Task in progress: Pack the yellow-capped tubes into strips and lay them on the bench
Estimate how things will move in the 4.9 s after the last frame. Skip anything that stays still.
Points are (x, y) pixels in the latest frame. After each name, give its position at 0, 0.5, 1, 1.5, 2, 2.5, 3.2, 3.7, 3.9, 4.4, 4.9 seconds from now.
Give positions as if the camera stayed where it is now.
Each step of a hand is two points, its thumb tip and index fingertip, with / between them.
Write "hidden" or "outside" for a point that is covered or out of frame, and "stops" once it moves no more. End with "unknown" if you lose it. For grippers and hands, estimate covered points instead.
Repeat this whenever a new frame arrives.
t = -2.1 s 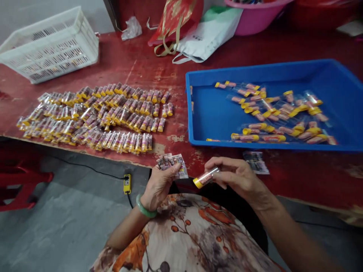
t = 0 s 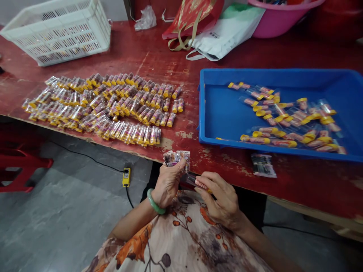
stack of printed plastic sleeves: (177, 160) (176, 160) (178, 162) (176, 161) (179, 159) (178, 158) (181, 161) (182, 164) (182, 164) (184, 168) (184, 167)
yellow-capped tube: (200, 184) (197, 182) (199, 183) (199, 175) (200, 176) (193, 169) (192, 164) (192, 164) (191, 163) (197, 170) (196, 170)
left hand: (186, 158)/(185, 158) (184, 156)/(184, 155) (185, 158)/(186, 159) (185, 159)/(184, 158) (191, 164)/(189, 161) (191, 163)/(188, 158) (193, 166)/(192, 162) (197, 171)/(193, 165) (196, 170)/(193, 163) (196, 173)/(198, 169) (196, 174)/(198, 168)
right hand: (201, 187)/(196, 180) (201, 188)/(199, 181) (200, 187)/(196, 180) (201, 182)/(199, 175) (196, 180)/(197, 174) (202, 179)/(199, 170) (201, 173)/(198, 171) (201, 175)/(198, 173) (201, 174)/(198, 173) (196, 183)/(199, 153) (197, 178)/(197, 156)

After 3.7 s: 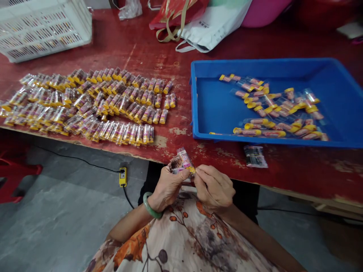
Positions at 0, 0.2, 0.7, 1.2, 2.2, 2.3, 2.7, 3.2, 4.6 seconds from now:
stack of printed plastic sleeves: (177, 163) (176, 163) (179, 167) (179, 166) (177, 169) (176, 168) (169, 165) (147, 154) (152, 155)
yellow-capped tube: (187, 162) (186, 162) (192, 168) (191, 168) (188, 166) (187, 167) (177, 161) (160, 133) (158, 146)
left hand: (192, 170)/(188, 163) (191, 169)/(188, 161) (191, 172)/(193, 167) (192, 173)/(193, 166) (191, 175)/(191, 167) (191, 175)/(190, 166) (183, 171)/(182, 166) (152, 153)/(151, 151) (161, 151)/(161, 146)
right hand: (197, 173)/(194, 172) (196, 172)/(193, 172) (192, 182)/(194, 151) (193, 177)/(191, 155) (196, 178)/(190, 168) (196, 178)/(190, 168) (178, 164)/(179, 153) (157, 130)/(161, 127) (156, 144)/(158, 140)

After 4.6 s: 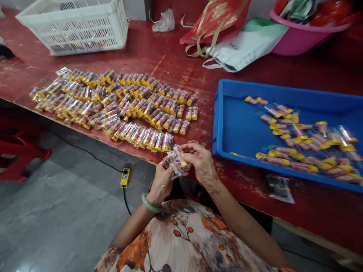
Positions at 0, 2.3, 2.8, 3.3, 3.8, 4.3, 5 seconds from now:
stack of printed plastic sleeves: (172, 164) (212, 167) (211, 165) (203, 166) (205, 173) (195, 165) (194, 169)
yellow-capped tube: (180, 156) (176, 139) stops
yellow-capped tube: (268, 159) hidden (263, 166) (256, 191) (223, 190) (231, 195) (219, 181)
left hand: (183, 162)/(181, 157) (226, 171)/(217, 163) (227, 173)/(216, 161) (213, 167)/(206, 161) (221, 178)/(215, 174) (204, 163)/(200, 160) (210, 170)/(204, 165)

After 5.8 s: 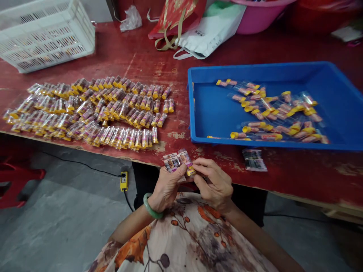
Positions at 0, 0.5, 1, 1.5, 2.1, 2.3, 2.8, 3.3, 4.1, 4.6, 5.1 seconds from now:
stack of printed plastic sleeves: (173, 162) (171, 162) (160, 162) (143, 163) (166, 161) (178, 159) (181, 158) (171, 159) stops
yellow-capped tube: (187, 163) (185, 163) (173, 163) (164, 135) stops
yellow-capped tube: (239, 135) (239, 135) (239, 135) (239, 135) (239, 134) (234, 130) (214, 163) (205, 175) (198, 177) (197, 174) (188, 168)
left hand: (187, 164)/(186, 161) (186, 164)/(186, 162) (173, 165)/(174, 162) (150, 156)/(155, 161) (172, 158)/(173, 158) (186, 157)/(185, 156) (189, 158)/(185, 153) (180, 158)/(176, 154) (177, 159)/(176, 156) (178, 157)/(176, 157) (182, 163)/(180, 161)
right hand: (197, 172)/(191, 168) (194, 172)/(187, 169) (178, 164)/(177, 155) (161, 130)/(165, 128) (238, 128)/(235, 129) (242, 129)/(241, 129) (214, 160)/(208, 151) (205, 175)/(207, 167) (195, 186)/(202, 183) (195, 180)/(202, 176) (185, 181)/(191, 171)

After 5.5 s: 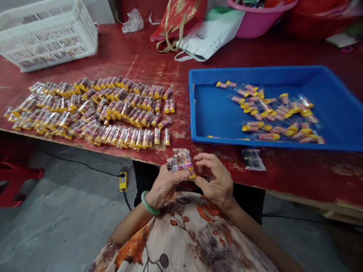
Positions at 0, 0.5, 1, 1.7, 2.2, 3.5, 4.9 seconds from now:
stack of printed plastic sleeves: (178, 161) (179, 164) (176, 165) (164, 161) (143, 161) (126, 160) (163, 160)
yellow-capped tube: (189, 165) (189, 165) (186, 165) (171, 159) (171, 136) (164, 144) (165, 142)
left hand: (191, 172)/(188, 160) (192, 174)/(188, 166) (189, 172)/(186, 166) (175, 165)/(176, 163) (147, 156)/(151, 157) (127, 154)/(134, 157) (170, 158)/(169, 157)
right hand: (195, 174)/(195, 166) (193, 174)/(196, 170) (196, 174)/(189, 171) (169, 159)/(173, 151) (169, 133)/(172, 132) (162, 145)/(168, 141) unknown

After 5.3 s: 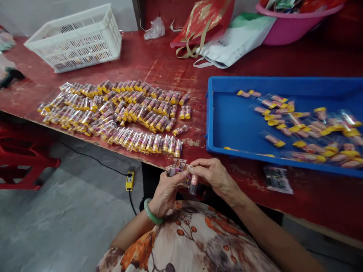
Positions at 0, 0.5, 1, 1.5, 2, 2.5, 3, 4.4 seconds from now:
stack of printed plastic sleeves: (177, 168) (178, 169) (178, 169) (184, 172) (183, 172) (184, 172) (186, 171) (186, 177)
yellow-capped tube: (193, 182) (210, 166) (199, 195) (213, 197) (214, 196) (213, 189) (204, 183) (200, 178)
left hand: (188, 171)/(187, 168) (189, 174)/(185, 170) (186, 166)/(183, 164) (191, 168)/(186, 166) (193, 167)/(189, 167) (193, 168)/(189, 166) (200, 175)/(195, 171) (203, 184)/(199, 180)
right hand: (190, 169)/(187, 173) (218, 159)/(214, 157) (207, 194)/(207, 191) (219, 203)/(221, 198) (220, 205)/(222, 198) (218, 200)/(223, 194) (204, 194)/(213, 188) (207, 191)/(203, 186)

